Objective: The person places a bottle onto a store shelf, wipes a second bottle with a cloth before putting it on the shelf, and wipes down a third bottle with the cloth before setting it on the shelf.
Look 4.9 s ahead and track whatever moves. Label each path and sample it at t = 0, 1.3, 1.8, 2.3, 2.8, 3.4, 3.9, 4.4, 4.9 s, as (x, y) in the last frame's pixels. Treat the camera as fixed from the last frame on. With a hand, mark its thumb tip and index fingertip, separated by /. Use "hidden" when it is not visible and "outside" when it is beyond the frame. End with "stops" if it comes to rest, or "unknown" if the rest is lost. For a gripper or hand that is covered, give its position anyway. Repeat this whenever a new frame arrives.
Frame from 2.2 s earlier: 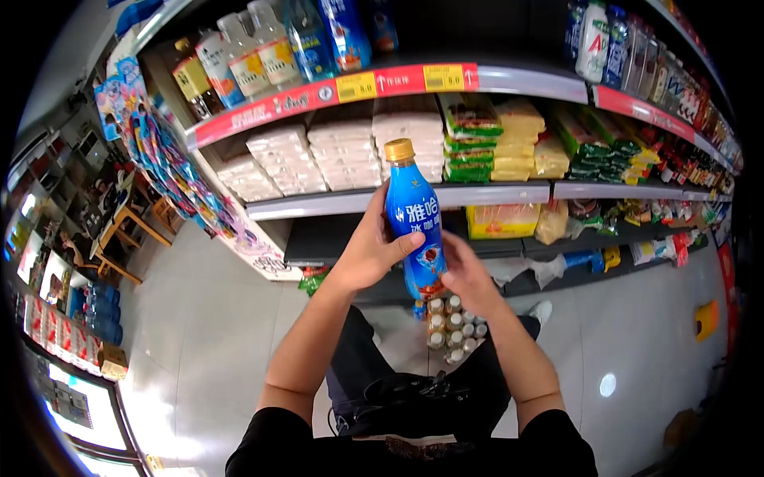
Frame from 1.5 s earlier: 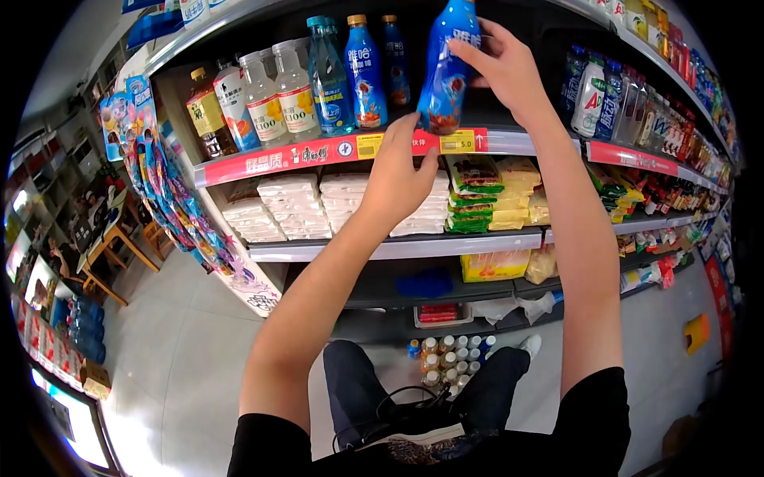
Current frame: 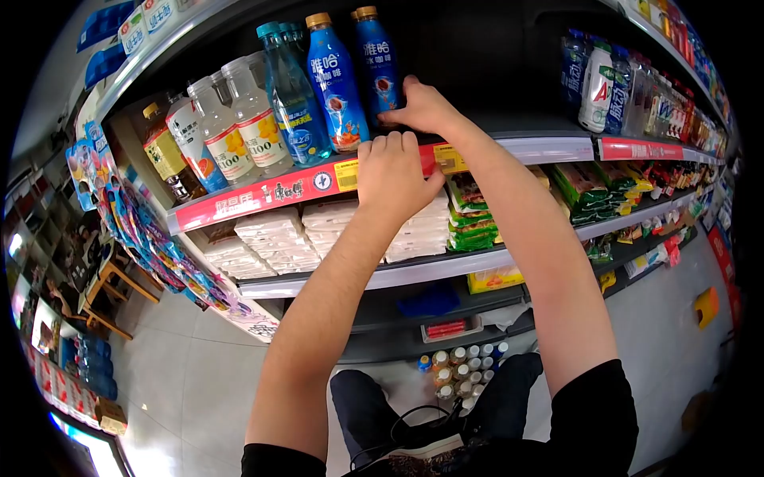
left hand: (432, 168)/(409, 153) (432, 169)/(410, 153) (434, 172)/(409, 151) (432, 169)/(406, 150) (447, 318)/(441, 308) (421, 411)/(416, 408) (425, 415)/(419, 412) (421, 394)/(417, 389) (427, 372)/(417, 361)
right hand: (382, 120)/(406, 90) (380, 119)/(401, 91) (379, 120)/(401, 93) (457, 166)/(460, 156) (501, 384)/(506, 379) (513, 395)/(514, 393) (483, 396)/(485, 393) (450, 385)/(452, 382) (424, 369)/(422, 357)

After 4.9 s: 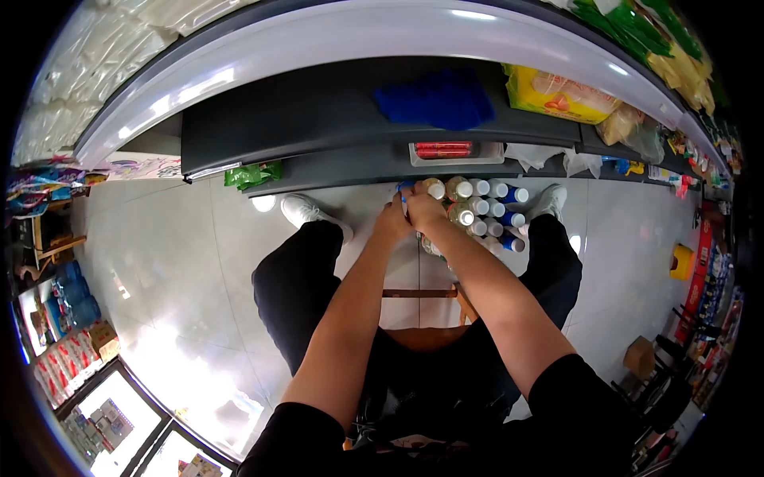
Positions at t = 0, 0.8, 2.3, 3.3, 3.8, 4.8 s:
blue iced coffee bottle with gold cap: (403, 197) hidden (387, 201) (453, 362) (491, 476) outside
blue cloth: (434, 99) (434, 99) (424, 95) (630, 322) outside hidden
left hand: (413, 217)/(398, 195) (420, 260)/(428, 234) (402, 234)/(383, 198) (470, 410)/(462, 369) outside outside
right hand: (410, 214)/(407, 191) (418, 264)/(419, 237) (432, 103)/(434, 83) (630, 374)/(614, 331) unknown

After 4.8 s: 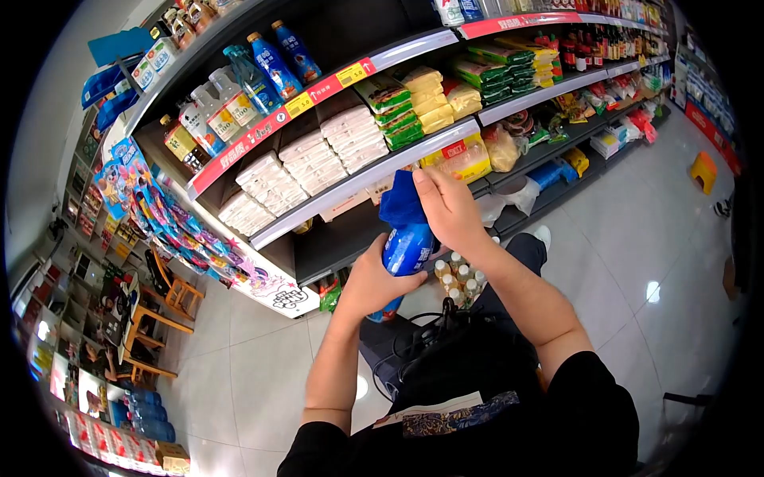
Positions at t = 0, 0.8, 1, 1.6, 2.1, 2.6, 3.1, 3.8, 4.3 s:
blue iced coffee bottle with gold cap: (402, 256) (402, 258) (393, 248) (413, 266) (423, 275) (401, 249) (409, 253) (399, 246) (405, 257)
blue cloth: (402, 200) (397, 191) (396, 208) (417, 209) (426, 221) (413, 210) (410, 201) (400, 216) (426, 221)
left hand: (425, 274)/(400, 242) (421, 272)/(416, 247) (418, 260)/(397, 231) (423, 293)/(430, 272) (423, 309)/(443, 299) (419, 271)/(383, 258) (425, 286)/(415, 272) (413, 276)/(385, 263) (376, 270)/(430, 283)
right hand: (417, 175)/(419, 193) (414, 198)/(403, 182) (402, 225)/(396, 201) (414, 203)/(399, 199) (434, 214)/(410, 213) (397, 204)/(401, 195) (402, 198)/(395, 196) (392, 208)/(394, 202) (439, 195)/(393, 205)

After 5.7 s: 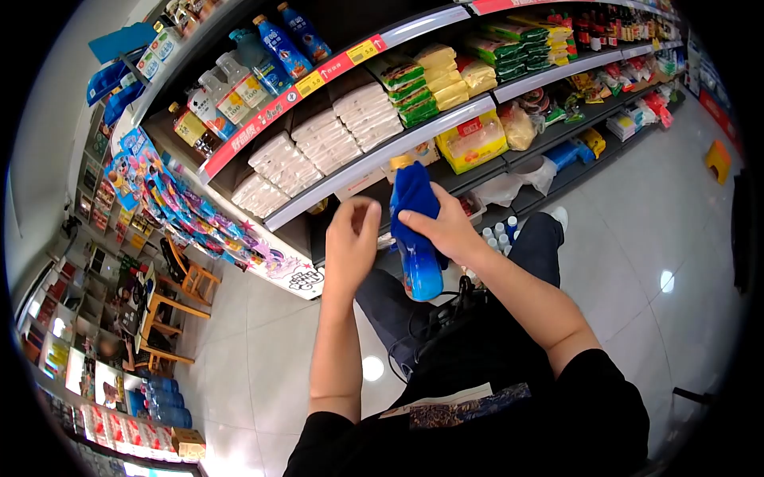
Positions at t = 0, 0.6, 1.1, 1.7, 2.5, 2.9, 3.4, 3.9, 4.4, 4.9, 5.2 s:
blue iced coffee bottle with gold cap: (417, 233) (389, 235) (395, 236) (373, 224) (366, 226) (370, 216) (373, 227) (390, 228) (360, 218) (369, 226) (368, 221)
blue cloth: (417, 203) (393, 218) (391, 212) (413, 252) (406, 245) (402, 238) (420, 248) (397, 209) (419, 274) (412, 248) (430, 235)
left hand: (381, 211)/(376, 207) (375, 168)/(380, 162) (367, 180)/(366, 175) (325, 166)/(337, 156) (316, 177)/(332, 172) (348, 163)/(361, 169) (332, 165)/(344, 171) (355, 168)/(370, 171) (307, 156)/(322, 160) (331, 179)/(347, 181) (317, 182)/(338, 183)
right hand: (402, 214)/(405, 194) (382, 244)/(384, 216) (377, 229)/(381, 205) (395, 264)/(387, 238) (383, 247)/(369, 239) (387, 254)/(385, 220) (397, 241)/(379, 244) (374, 208)/(371, 203) (401, 226)/(384, 237) (399, 279)/(412, 223) (424, 224)/(415, 214)

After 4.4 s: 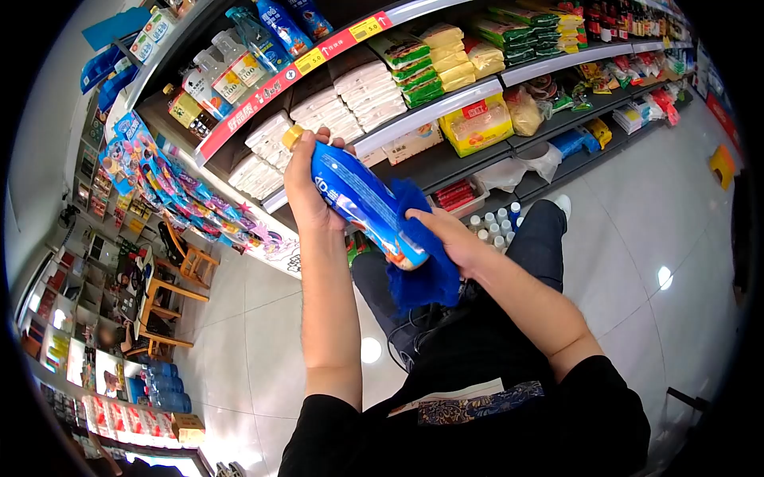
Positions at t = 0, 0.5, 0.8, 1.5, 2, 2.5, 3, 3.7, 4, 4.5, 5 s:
blue iced coffee bottle with gold cap: (362, 202) (371, 210) (369, 204) (369, 181) (364, 170) (414, 201) (422, 175) (429, 210) (400, 200) (377, 174) (388, 197)
blue cloth: (424, 262) (417, 235) (436, 221) (423, 250) (427, 229) (387, 181) (447, 165) (482, 166) (475, 213) (437, 249) (441, 273)
left hand: (305, 134)/(322, 139) (331, 159)/(348, 161) (316, 163)/(338, 164) (291, 163)/(320, 151) (295, 136)/(326, 132) (433, 257)/(389, 227) (431, 238)/(400, 223) (413, 280)/(386, 242) (313, 219)/(325, 208) (295, 125)/(322, 110) (324, 120)/(364, 94)
right hand: (406, 211)/(387, 222) (403, 268)/(418, 208) (431, 210)/(420, 198) (447, 181)/(414, 194) (472, 162)/(418, 166) (452, 142)/(408, 144) (429, 164)/(428, 153) (494, 139)/(447, 134) (495, 174)/(458, 153) (460, 215)/(433, 192) (455, 222)/(407, 219)

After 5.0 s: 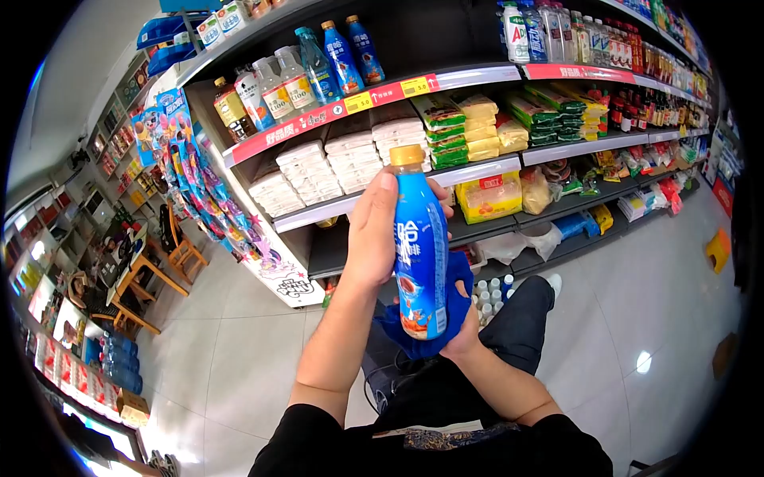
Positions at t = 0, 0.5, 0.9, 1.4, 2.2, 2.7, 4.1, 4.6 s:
blue iced coffee bottle with gold cap: (419, 248) (433, 253) (438, 252) (448, 264) (433, 247) (421, 232) (410, 226) (378, 215)
blue cloth: (439, 322) (421, 347) (423, 349) (433, 362) (440, 351) (425, 302) (446, 225) (431, 253)
left hand: (387, 172)/(417, 157) (429, 185)/(423, 171) (447, 207)/(427, 174) (468, 228)/(441, 187) (439, 200)/(443, 190) (431, 195)/(418, 185) (408, 193)/(410, 191) (336, 180)/(354, 184)
right hand: (461, 280)/(419, 270) (469, 279)/(414, 274) (471, 278)/(417, 277) (456, 274)/(409, 288) (446, 271)/(403, 292) (457, 261)/(422, 258) (432, 224)/(440, 201) (426, 215)/(410, 222)

